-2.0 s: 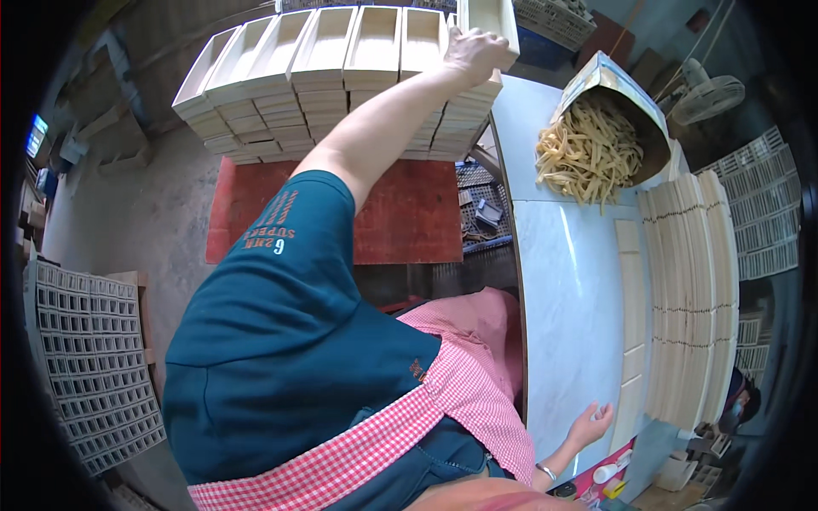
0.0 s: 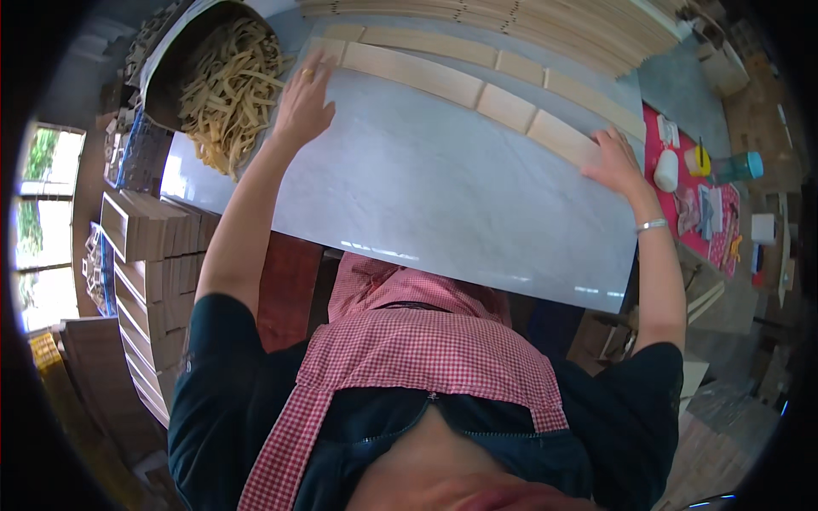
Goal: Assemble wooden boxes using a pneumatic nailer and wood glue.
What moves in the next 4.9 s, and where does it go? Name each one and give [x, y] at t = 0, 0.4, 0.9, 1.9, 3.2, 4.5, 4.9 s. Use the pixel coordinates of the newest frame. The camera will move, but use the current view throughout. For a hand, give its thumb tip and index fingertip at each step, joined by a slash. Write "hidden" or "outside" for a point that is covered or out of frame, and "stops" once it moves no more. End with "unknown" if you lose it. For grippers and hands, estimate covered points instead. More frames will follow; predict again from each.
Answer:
grooved wooden strip that folds into a frame: [454, 86] [462, 89] [443, 130] [445, 189] [415, 198] [417, 190] [426, 187]
tan rubber band: hidden hidden hidden hidden hidden [300, 83] [414, 107]
left hand: [327, 99]/[332, 61] [325, 94]/[330, 83] [346, 154]/[353, 140] [386, 148]/[377, 148] [386, 229]/[379, 160] [386, 223]/[376, 155] [379, 221]/[368, 150]
right hand: [593, 158]/[595, 145] [628, 173]/[632, 168] [499, 204]/[496, 199] [429, 214]/[444, 207] [292, 135]/[282, 123] [334, 85]/[340, 86] [398, 91]/[406, 92]

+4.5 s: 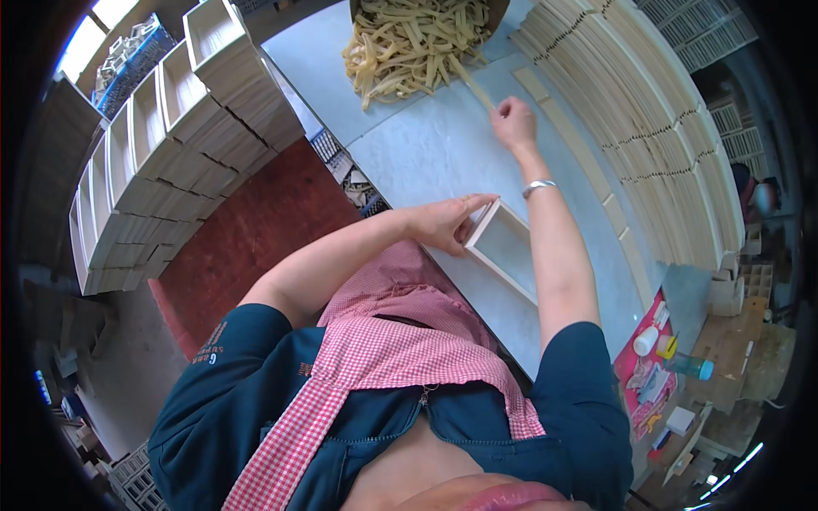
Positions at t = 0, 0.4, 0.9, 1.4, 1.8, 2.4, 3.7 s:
grooved wooden strip that folds into a frame: [514, 249] [520, 250] [519, 254] [525, 261] stops
tan rubber band: [473, 86] [552, 190] [549, 149] [492, 196] [507, 224] [511, 279] [511, 280]
left hand: [464, 252]/[498, 198] [461, 246]/[494, 188] [456, 245]/[490, 179] [457, 248]/[491, 185] [463, 242]/[492, 189] [451, 239]/[484, 186] [458, 226]/[471, 202]
right hand: [495, 113]/[498, 117] [553, 171]/[556, 176] [557, 162]/[561, 169] [493, 209]/[501, 212] [463, 259]/[470, 260] [581, 321]/[597, 301] [568, 322]/[572, 308]

